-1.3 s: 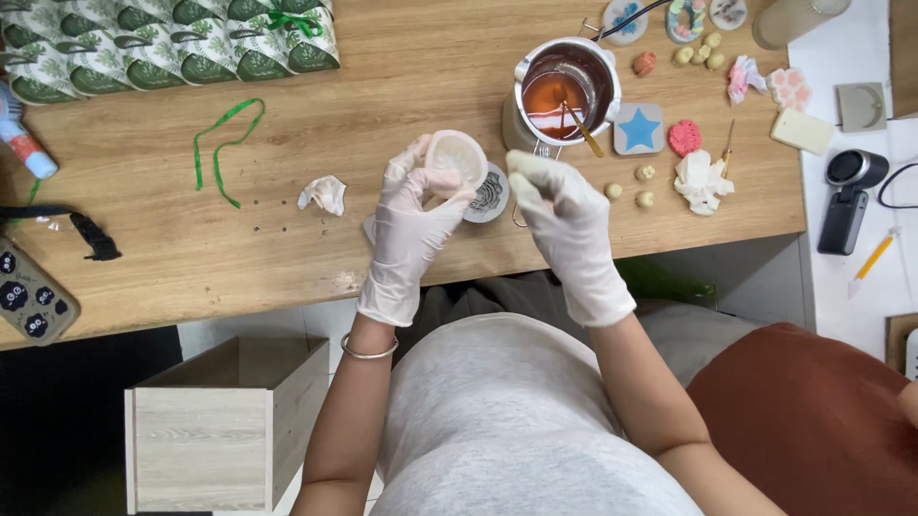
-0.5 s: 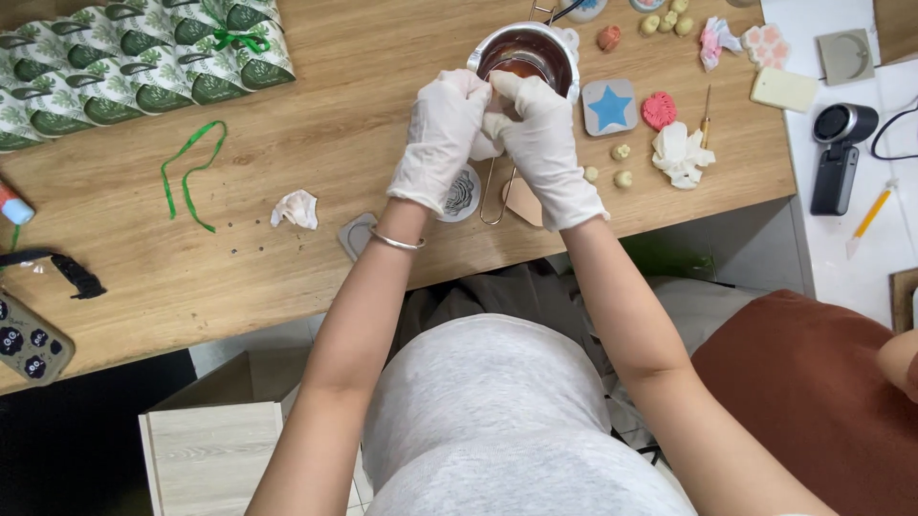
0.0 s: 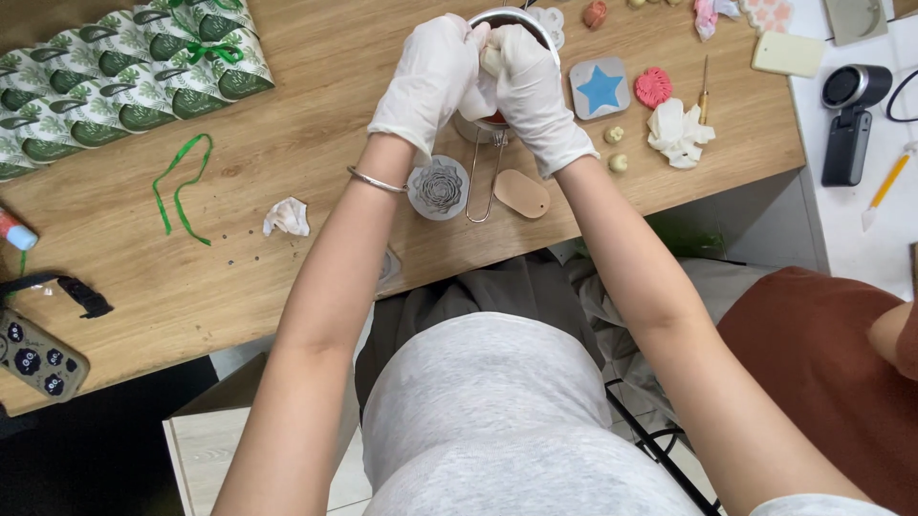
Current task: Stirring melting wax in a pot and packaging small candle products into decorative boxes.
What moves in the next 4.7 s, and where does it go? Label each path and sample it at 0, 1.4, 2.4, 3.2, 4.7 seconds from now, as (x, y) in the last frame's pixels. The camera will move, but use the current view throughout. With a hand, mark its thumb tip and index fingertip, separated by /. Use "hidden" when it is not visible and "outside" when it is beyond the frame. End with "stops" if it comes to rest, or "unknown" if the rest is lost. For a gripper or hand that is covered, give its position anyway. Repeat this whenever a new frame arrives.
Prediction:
translucent white silicone mold: (480, 83) (493, 61) (483, 72) (486, 63) (479, 67)
left hand: (485, 28)/(467, 49) outside/(476, 16) (462, 23)/(469, 40) (465, 22)/(482, 36) (463, 22)/(479, 28)
right hand: (488, 50)/(486, 46) (512, 47)/(505, 19) (518, 60)/(524, 37) (501, 44)/(491, 38) (496, 42)/(495, 49)

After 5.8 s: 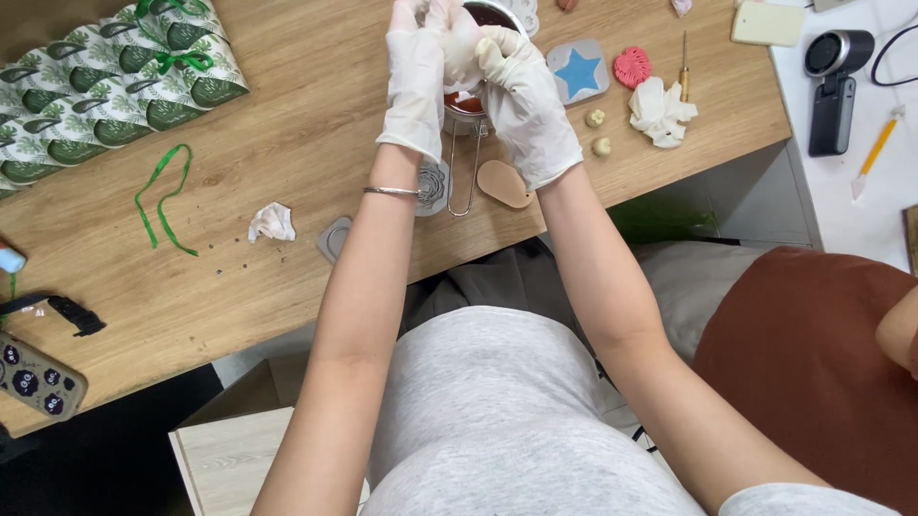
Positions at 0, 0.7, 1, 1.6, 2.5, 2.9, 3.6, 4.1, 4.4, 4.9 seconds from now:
translucent white silicone mold: (460, 46) (493, 52) (503, 48) (503, 31) (499, 44) (496, 49) (475, 41) (474, 44) (457, 35) (458, 34)
left hand: outside/(440, 2) (480, 31)/(485, 18) (474, 34)/(489, 20) (476, 24)/(481, 2) (485, 30)/(480, 30) (484, 34)/(478, 36) (461, 2)/outside outside outside/(430, 20) (455, 5)/(444, 21)
right hand: (487, 43)/(470, 59) (508, 33)/(507, 33) (512, 29)/(513, 29) (527, 0)/outside (510, 10)/(501, 28) (507, 19)/(508, 42) outside (501, 29)/(499, 35) (494, 17)/(494, 32) (463, 33)/(471, 37)

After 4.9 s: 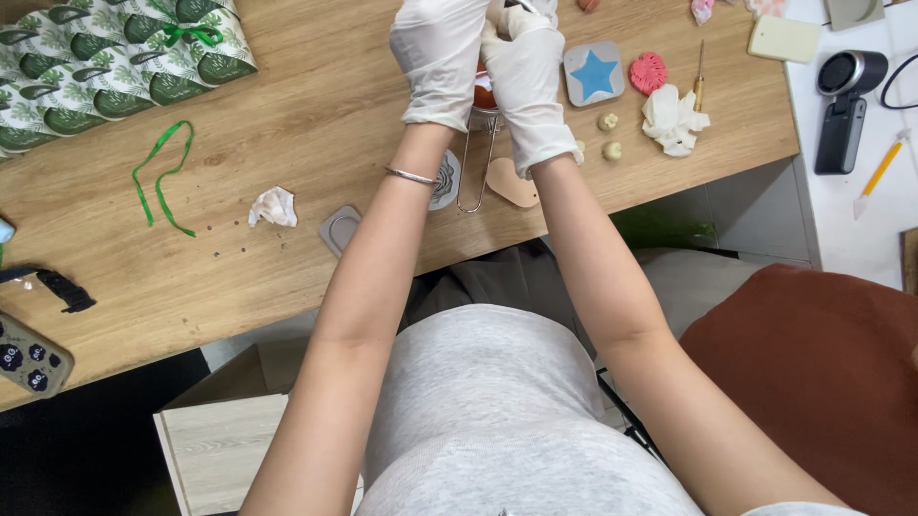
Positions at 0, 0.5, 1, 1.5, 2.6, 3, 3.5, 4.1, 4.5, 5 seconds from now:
translucent white silicone mold: (475, 21) (477, 20) hidden hidden hidden (475, 12) (491, 8) (495, 12) (475, 13) (482, 6)
left hand: outside/(462, 7) outside/(451, 9) outside/(482, 2) outside outside/(490, 14) outside (497, 19)/outside (504, 6)/(501, 9) (481, 20)/(489, 1) (493, 6)/outside
right hand: (481, 21)/(489, 25) (530, 1)/(514, 15) (494, 23)/(504, 27) (493, 9)/(496, 12) (515, 16)/(515, 22) (518, 15)/(507, 11) (531, 7)/(526, 1) (512, 25)/(509, 13) (524, 14)/(509, 8) (577, 20)/(557, 5)

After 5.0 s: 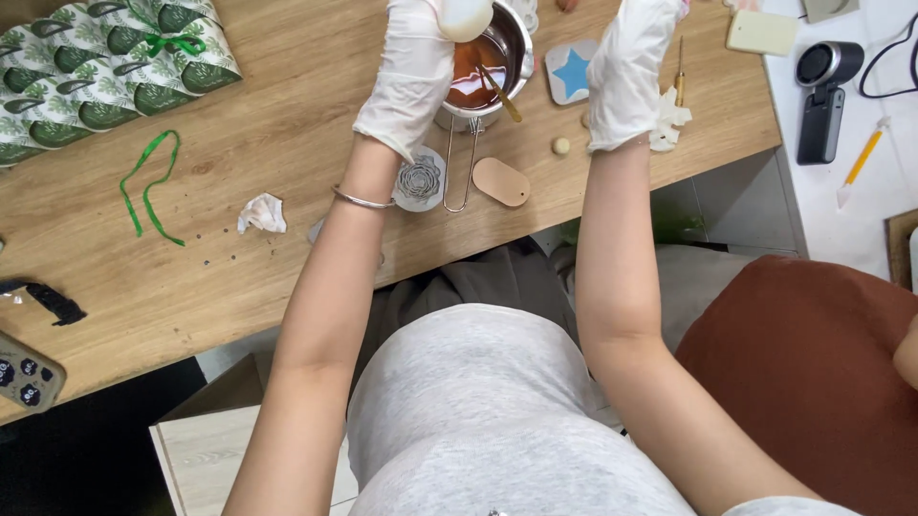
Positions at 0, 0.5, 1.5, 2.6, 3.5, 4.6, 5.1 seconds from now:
translucent white silicone mold: (465, 17) (484, 13) outside hidden hidden hidden hidden
left hand: (475, 16)/outside (477, 18)/outside (450, 85)/(485, 64) (641, 224)/(602, 191) (455, 217)/(448, 215) (312, 173)/(227, 139) (275, 217)/(273, 175)
right hand: (558, 28)/(539, 14) outside outside outside (504, 57)/(503, 47) (323, 281)/(327, 279) (350, 298)/(355, 301)

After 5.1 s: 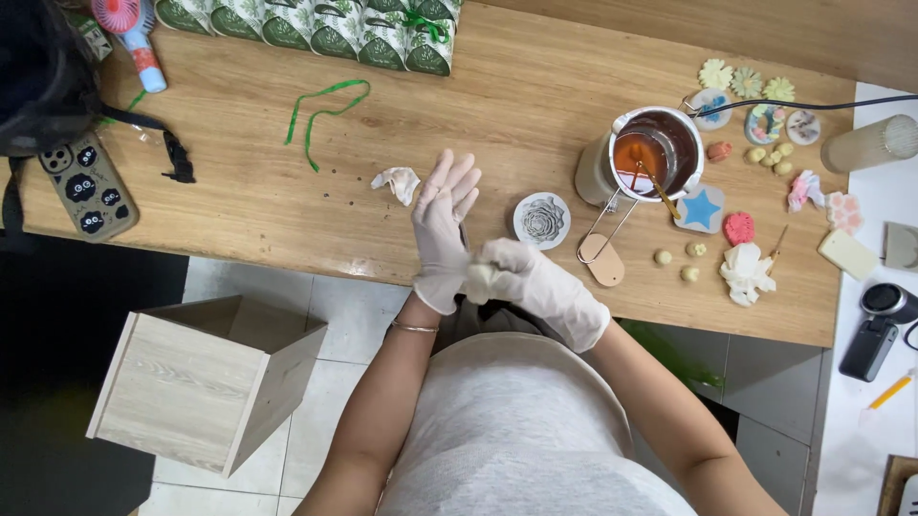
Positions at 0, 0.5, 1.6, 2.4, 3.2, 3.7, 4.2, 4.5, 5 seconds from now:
green leaf-patterned gift box with ribbon: (430, 46) (430, 46) (429, 44) (479, 202) (474, 198) (473, 198) (473, 198) (484, 198) (476, 198)
left hand: (442, 183)/(447, 152) (510, 181)/(485, 129) (420, 24)/outside (479, 204)/(466, 159) (455, 196)/(450, 211) (459, 200)/(449, 203) (470, 201)/(458, 201) (485, 176)/(485, 192) (491, 220)/(478, 161)
right hand: (479, 280)/(477, 285) (507, 224)/(505, 227) (513, 222)/(507, 217) (493, 227)/(489, 174) (492, 212)/(490, 181) (490, 213)/(489, 180) (492, 209)/(491, 178) (491, 210)/(494, 182) (485, 189)/(493, 182)

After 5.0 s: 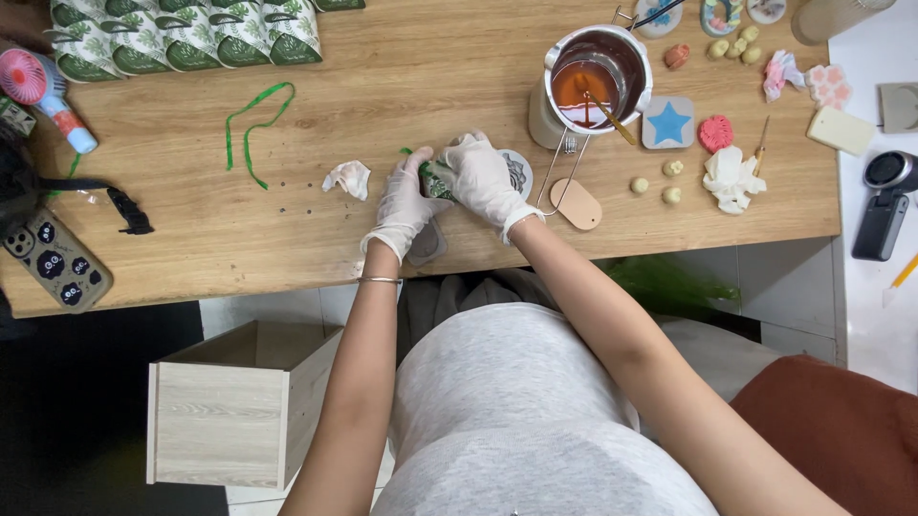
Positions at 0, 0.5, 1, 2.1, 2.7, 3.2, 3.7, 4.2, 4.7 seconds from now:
green leaf-patterned gift box with ribbon: (438, 179) (442, 204) (443, 196) (453, 189) (437, 192) (437, 180) (451, 192) (448, 205) (454, 203)
left hand: (453, 200)/(425, 143) (453, 189)/(440, 180) (464, 212)/(436, 181) (478, 206)/(444, 177) (474, 210)/(439, 184) (470, 205)/(395, 156) (471, 215)/(414, 160) (467, 230)/(410, 166) (474, 230)/(423, 185)
right hand: (435, 171)/(443, 161) (445, 174)/(456, 175) (456, 180)/(460, 177) (463, 167)/(480, 175) (454, 185)/(452, 184) (459, 168)/(461, 172) (447, 171)/(456, 168) (479, 175)/(489, 164) (481, 169)/(478, 145)

